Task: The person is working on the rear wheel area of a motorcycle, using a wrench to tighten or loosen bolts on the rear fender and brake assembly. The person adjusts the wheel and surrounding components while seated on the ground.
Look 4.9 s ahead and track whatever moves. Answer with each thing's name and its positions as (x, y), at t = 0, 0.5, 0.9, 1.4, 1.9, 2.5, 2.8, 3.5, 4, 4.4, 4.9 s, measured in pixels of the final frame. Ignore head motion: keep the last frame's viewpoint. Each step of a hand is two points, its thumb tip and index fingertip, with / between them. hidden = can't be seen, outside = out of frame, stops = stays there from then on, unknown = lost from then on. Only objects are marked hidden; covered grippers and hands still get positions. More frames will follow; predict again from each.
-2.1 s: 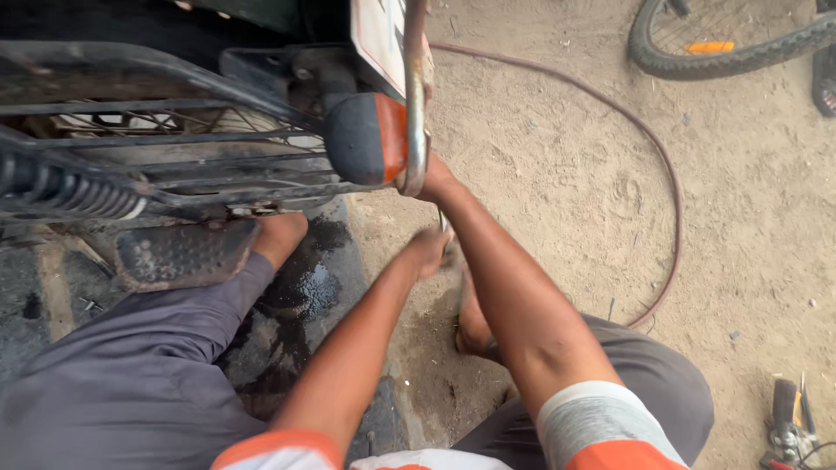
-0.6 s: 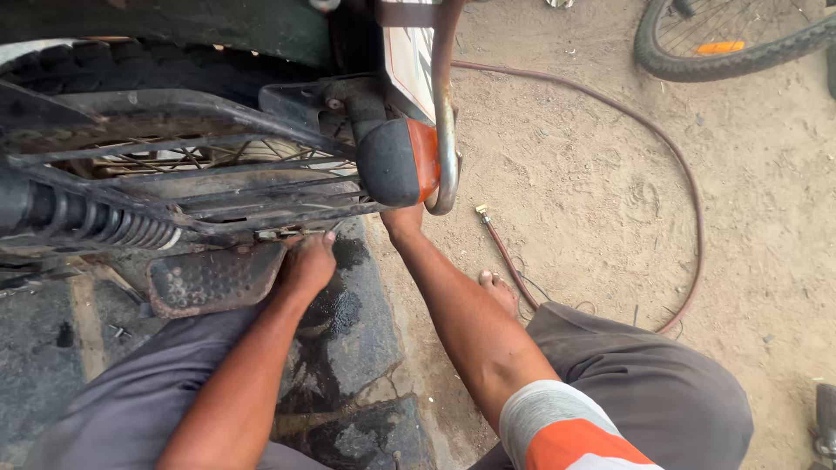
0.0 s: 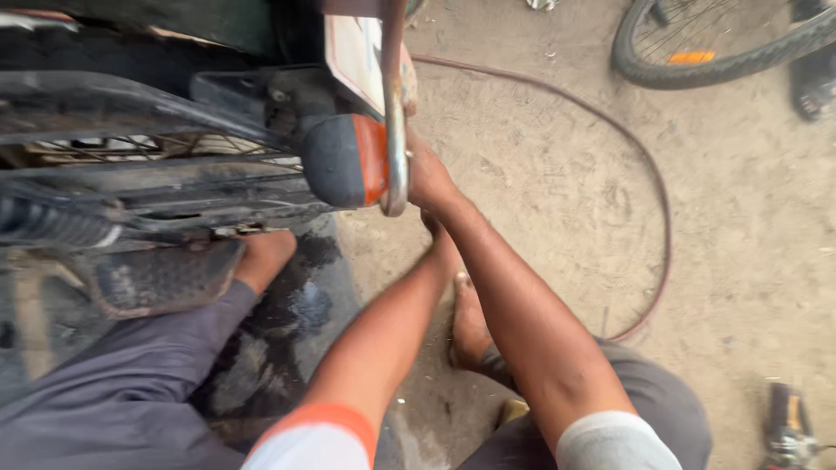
metal tire lever: hidden (414, 222) (376, 225) (322, 229) hidden hidden hidden (387, 222) (330, 277) (311, 245) (285, 234)
spoked motorcycle rear wheel: (176, 146) (176, 154) (199, 146) (189, 139) (222, 143) (294, 167) (305, 166) (159, 161) (143, 142) (163, 135) (148, 147)
left hand: (442, 189)/(456, 189) (422, 208)/(436, 213) (418, 328)/(412, 328) (319, 247)/(313, 250) (299, 231)/(283, 238) (382, 221)/(384, 228) (385, 212)/(390, 219) (424, 232)/(423, 234) (334, 289)/(324, 286) (308, 269)/(300, 265) (291, 233)/(288, 231)
right hand: (378, 171)/(389, 131) (364, 162)/(354, 133) (384, 179)/(386, 167) (376, 117)/(382, 86) (346, 122)/(352, 111) (318, 101)/(316, 88) (317, 99)/(309, 99) (355, 108)/(356, 105) (384, 172)/(389, 184) (326, 202)/(319, 208) (333, 177)/(357, 163)

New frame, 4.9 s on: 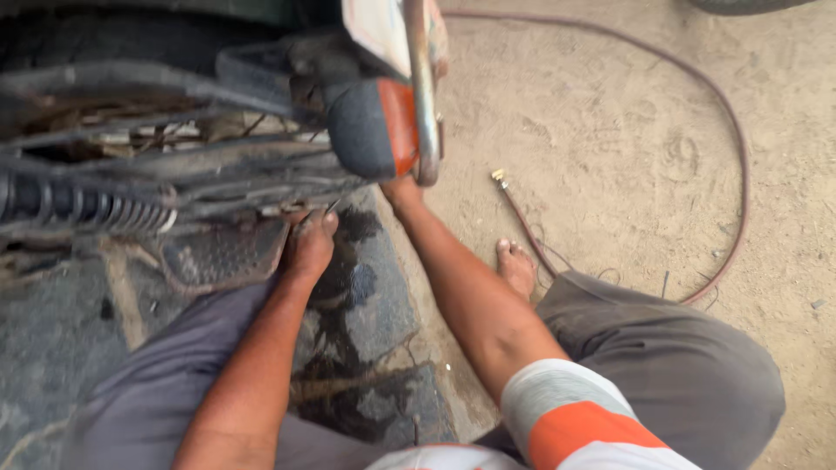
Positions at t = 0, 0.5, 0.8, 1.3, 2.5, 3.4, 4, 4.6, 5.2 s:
metal tire lever: (327, 211) (375, 212) (431, 162) (442, 238) (318, 221) (474, 195) (575, 224) (388, 301) (382, 333)
spoked motorcycle rear wheel: (196, 137) (188, 140) (213, 149) (203, 150) (183, 147) (206, 159) (202, 146) (237, 105) (255, 102)
left hand: (333, 211)/(330, 208) (382, 229)/(378, 231) (480, 146)/(488, 154) (455, 255)/(453, 260) (321, 230)/(313, 235) (468, 177)/(469, 190) (559, 251)/(566, 263) (371, 311)/(368, 310) (357, 358)/(354, 354)
right hand: (368, 152)/(392, 135) (376, 158)/(400, 132) (404, 161)/(419, 93) (405, 147)/(412, 100) (359, 155)/(381, 139) (400, 156)/(410, 131) (402, 119)/(390, 104) (392, 135)/(406, 123) (405, 107)/(408, 100)

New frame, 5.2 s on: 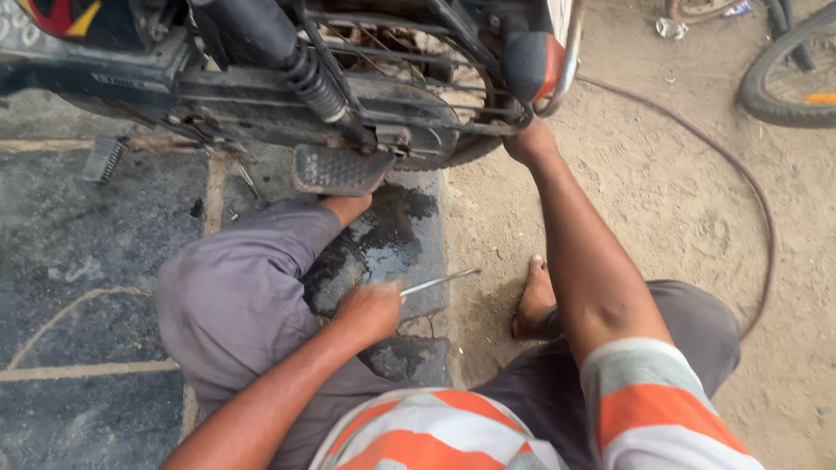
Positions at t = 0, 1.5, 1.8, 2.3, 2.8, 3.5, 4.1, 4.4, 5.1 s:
spoked motorcycle rear wheel: (385, 76) (383, 64) (386, 69) (390, 68) (397, 76) (367, 68) (369, 60) (372, 70) (405, 111)
left hand: (394, 303)/(391, 301) (322, 40)/(304, 22) (321, 36)/(300, 22) (321, 33)/(295, 14) (319, 32)/(299, 16) (323, 34)/(313, 14) (318, 42)/(309, 15) (300, 54)/(295, 36) unknown
right hand: (498, 111)/(500, 108) (503, 94)/(516, 92) (499, 97)/(510, 89) (490, 102)/(511, 76) (497, 116)/(499, 103) (490, 127)/(502, 107) (501, 126)/(519, 97) (501, 121)/(528, 83) (486, 123)/(514, 105)

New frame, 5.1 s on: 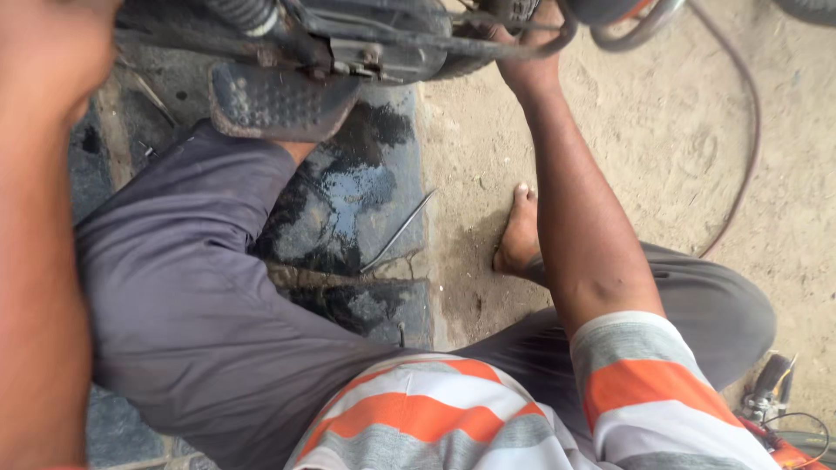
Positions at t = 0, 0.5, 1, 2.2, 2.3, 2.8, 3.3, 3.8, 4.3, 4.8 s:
metal tire lever: (398, 232) (397, 234) (410, 159) (430, 70) (432, 65) (368, 72) (460, 88) (573, 119) (503, 114) (438, 109)
spoked motorcycle rear wheel: (379, 16) outside outside outside outside outside outside outside outside outside
right hand: (479, 18)/outside (421, 189)/(436, 208) (436, 125)/(424, 115) outside outside outside outside outside outside outside

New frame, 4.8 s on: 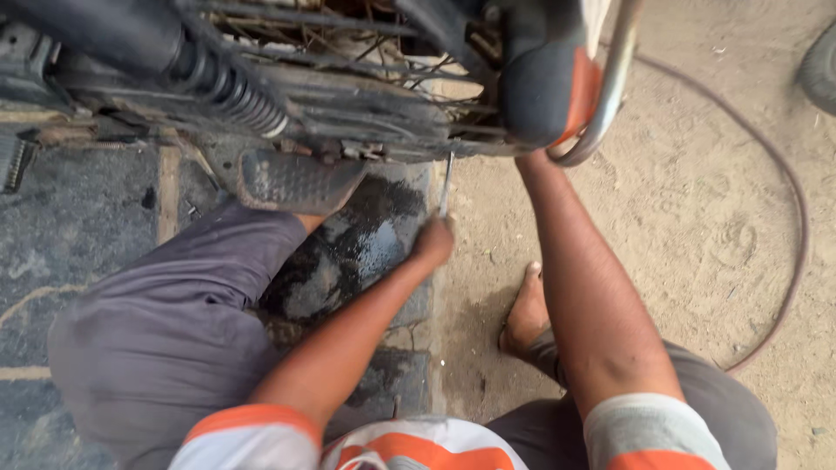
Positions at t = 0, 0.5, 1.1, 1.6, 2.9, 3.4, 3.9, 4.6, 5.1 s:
metal tire lever: (445, 189) (428, 163) (446, 166) (459, 168) (456, 205) (474, 197) (461, 202) (430, 193) (418, 197)
spoked motorcycle rear wheel: (333, 59) (342, 61) (291, 39) (274, 68) (297, 63) (382, 79) (377, 70) (382, 73) (375, 69)
left hand: (455, 207)/(444, 209) (407, 186)/(405, 177) (424, 151)/(415, 152) (483, 193)/(481, 199) (471, 193)/(470, 201) (494, 219)/(490, 214) (465, 204)/(465, 203) (429, 206)/(428, 207) (420, 207)/(418, 205)
right hand: (525, 75)/(542, 52) (506, 75)/(526, 45) (472, 81)/(485, 61) (457, 84)/(482, 63) (494, 116)/(495, 65) (522, 53)/(534, 45) (507, 58)/(558, 22) (517, 66)/(540, 48) (531, 80)/(565, 48)

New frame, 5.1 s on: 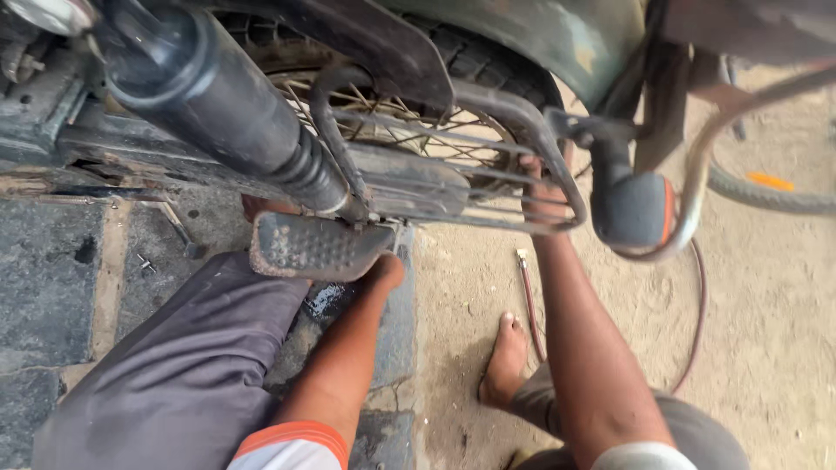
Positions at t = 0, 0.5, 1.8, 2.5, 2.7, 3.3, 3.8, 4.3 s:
metal tire lever: (395, 248) (391, 261) (467, 234) (420, 250) (415, 246) (417, 234) hidden hidden
spoked motorcycle rear wheel: (379, 133) (384, 141) (344, 123) (341, 117) (334, 114) (319, 102) (331, 102) (322, 101)
left hand: (397, 258)/(393, 256) (397, 260)/(391, 259) (482, 248)/(480, 244) (410, 270)/(401, 267) (404, 260)/(396, 255) (404, 261)/(389, 265) (417, 216)/(410, 224) (405, 211)/(398, 219)
right hand: (529, 160)/(552, 134) (524, 136)/(519, 146) (543, 147)/(526, 122) (503, 178)/(499, 155) (460, 227)/(463, 238) (446, 206)/(434, 211) (550, 88)/(508, 83) (530, 101)/(505, 100)

